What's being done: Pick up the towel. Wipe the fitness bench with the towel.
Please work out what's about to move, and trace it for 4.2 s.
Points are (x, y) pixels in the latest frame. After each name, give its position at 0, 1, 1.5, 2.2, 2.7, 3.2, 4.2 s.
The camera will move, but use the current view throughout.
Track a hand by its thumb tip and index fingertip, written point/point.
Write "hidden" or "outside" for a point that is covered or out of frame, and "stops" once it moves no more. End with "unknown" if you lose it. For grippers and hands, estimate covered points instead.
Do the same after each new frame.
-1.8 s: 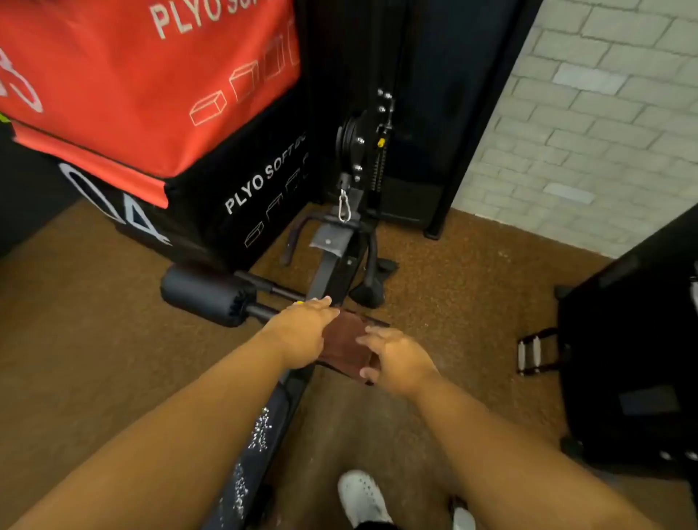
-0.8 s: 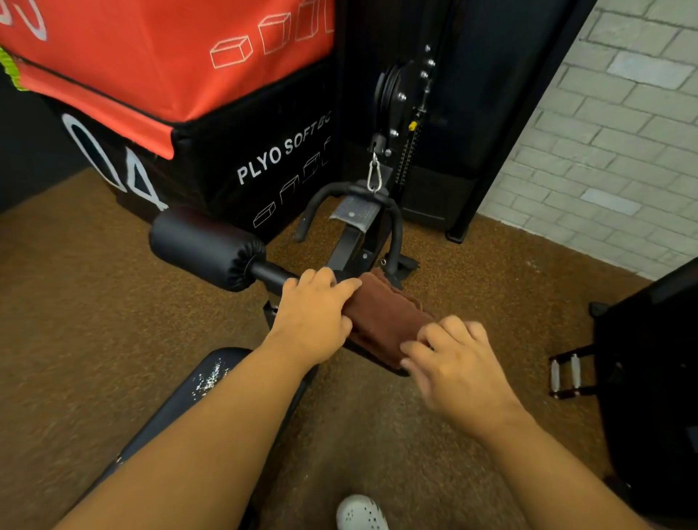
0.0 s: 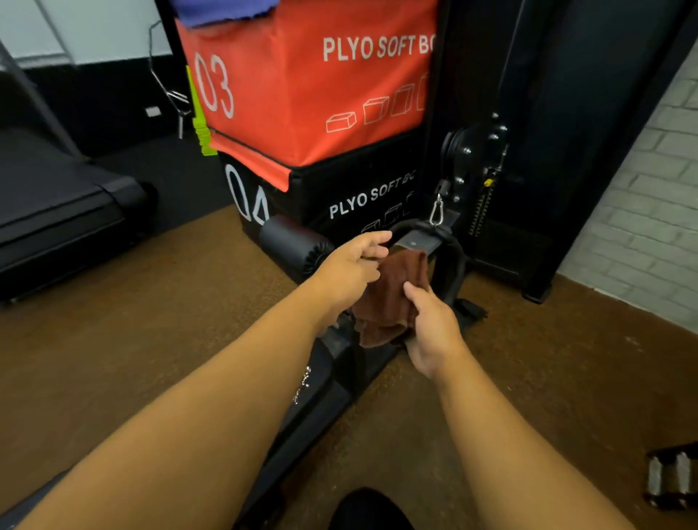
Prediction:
brown towel: (390, 295) (314, 364) (275, 336) (279, 332) (288, 335) (287, 340) (291, 359)
left hand: (372, 274)/(390, 238) (238, 384)/(228, 348) (244, 380)/(232, 348) (242, 393)/(230, 354) stops
right hand: (405, 283)/(396, 267) (311, 344)/(311, 341) (265, 343)/(270, 321) (278, 335)/(279, 322) (292, 344)/(284, 333) (275, 358)/(271, 347) (278, 362)/(278, 342)

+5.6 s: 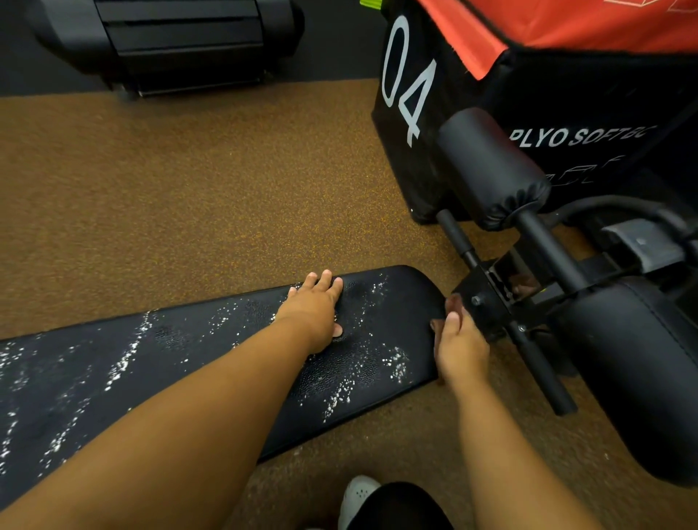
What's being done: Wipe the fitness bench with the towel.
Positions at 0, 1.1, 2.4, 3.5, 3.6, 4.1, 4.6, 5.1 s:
brown towel: (450, 315) (392, 280) (410, 348) (441, 295) (413, 273) (381, 280) (337, 293) (384, 301)
left hand: (336, 326)/(337, 273) (335, 325)/(331, 271) (334, 326)/(332, 272) (335, 326)/(332, 272) (336, 326)/(332, 272) (321, 315)/(289, 257) (294, 365)/(268, 288) (294, 365)/(267, 290)
right hand: (454, 313)/(457, 304) (370, 275)/(371, 257) (413, 374)/(396, 348) (446, 281)/(435, 282) (422, 260)/(417, 263) (343, 269)/(342, 261) (320, 302)/(306, 289) (367, 308)/(357, 288)

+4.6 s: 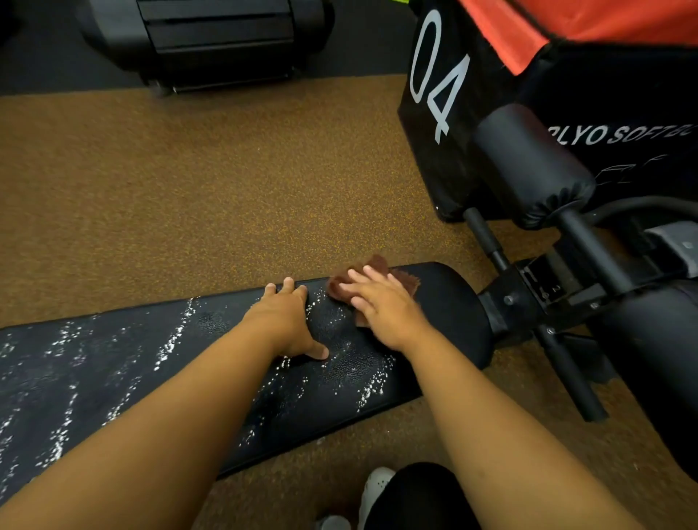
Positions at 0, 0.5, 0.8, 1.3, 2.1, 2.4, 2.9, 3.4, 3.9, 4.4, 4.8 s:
brown towel: (371, 286) (417, 296) (399, 316) (435, 330) (429, 353) (475, 333) (427, 270) (362, 279) (325, 299) (373, 296) (374, 309)
left hand: (330, 354)/(304, 279) (330, 355)/(303, 281) (326, 358)/(303, 280) (328, 358)/(303, 281) (329, 357)/(304, 280) (326, 355)/(303, 281) (326, 360)/(304, 280) (304, 361)/(280, 284) (264, 333)/(265, 294) (238, 340)/(260, 299) (236, 339)/(259, 298)
right hand: (354, 294)/(340, 281) (400, 302)/(390, 282) (390, 334)/(373, 313) (418, 341)/(408, 316) (408, 383)/(393, 355) (467, 347)/(465, 319) (408, 262)/(404, 256) (326, 273)/(323, 270) (317, 315)/(299, 299) (363, 311)/(352, 286) (367, 326)/(357, 298)

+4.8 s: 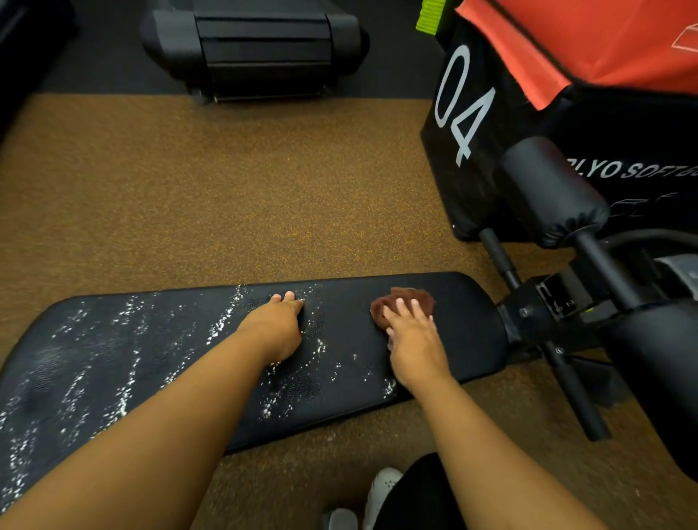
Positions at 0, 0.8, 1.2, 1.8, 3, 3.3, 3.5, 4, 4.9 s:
brown towel: (402, 308) (408, 341) (438, 375) (405, 387) (382, 281) (375, 289) (312, 291) (306, 305) (363, 317)
left hand: (280, 323)/(300, 290) (280, 325)/(299, 292) (280, 325)/(299, 291) (282, 327)/(299, 292) (279, 322)/(297, 283) (260, 325)/(276, 283) (253, 330)/(267, 287) (268, 341)/(266, 305) (265, 374)/(265, 315)
right hand: (395, 323)/(387, 297) (401, 364)/(387, 340) (457, 416)/(420, 400) (416, 423)/(384, 415) (373, 293)/(370, 270) (346, 288)/(354, 266) (287, 290)/(287, 272) (296, 321)/(286, 298) (351, 332)/(350, 306)

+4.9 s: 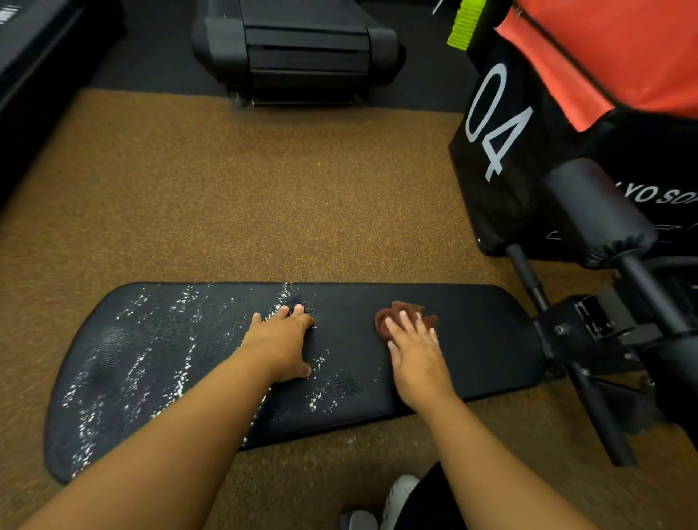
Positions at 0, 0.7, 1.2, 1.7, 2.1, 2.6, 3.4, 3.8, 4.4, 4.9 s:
brown towel: (405, 322) (392, 362) (424, 308) (346, 281) (282, 280) (317, 292) (313, 348) (317, 381) (351, 369) (391, 389)
left hand: (310, 370)/(310, 313) (311, 371)/(311, 314) (311, 369)/(311, 312) (311, 367)/(311, 313) (311, 365)/(311, 307) (293, 356)/(275, 299) (277, 373)/(270, 309) (275, 364)/(268, 308) stops
right hand: (393, 336)/(391, 311) (400, 390)/(380, 363) (415, 321)/(409, 300) (348, 275)/(345, 275) (285, 275)/(284, 276) (303, 303)/(295, 283) (317, 372)/(299, 348) (330, 405)/(306, 378) (334, 400)/(326, 366) (409, 408)/(382, 406)

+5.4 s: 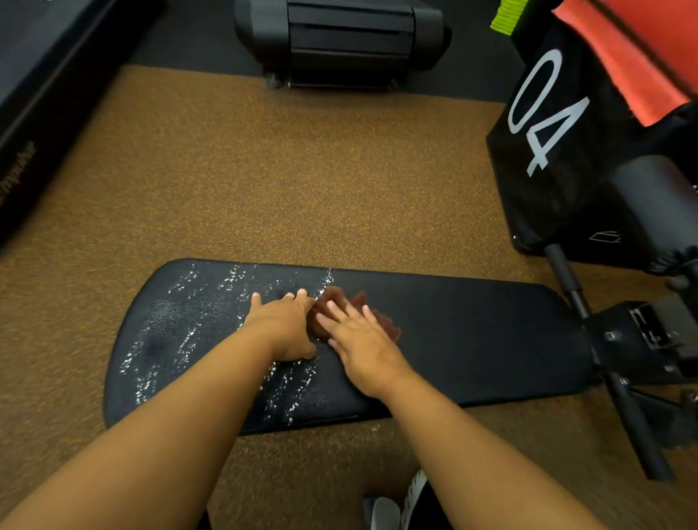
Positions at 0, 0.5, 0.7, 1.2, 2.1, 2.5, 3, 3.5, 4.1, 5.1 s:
brown towel: (345, 315) (378, 345) (373, 399) (361, 403) (481, 389) (412, 393) (358, 259) (353, 286) (350, 281) (305, 275)
left hand: (315, 350)/(310, 291) (313, 348)/(312, 293) (313, 351)/(311, 293) (315, 348)/(311, 292) (318, 347)/(310, 292) (317, 340)/(311, 294) (290, 299)/(299, 276) (357, 283)/(354, 263) (355, 282)/(357, 266) (346, 286)/(325, 246)
right hand: (331, 334)/(317, 310) (361, 371)/(349, 346) (379, 436)/(357, 420) (361, 439)/(333, 427) (508, 421)/(468, 414) (421, 430)/(386, 418) (354, 277)/(349, 251) (382, 298)/(382, 276) stops

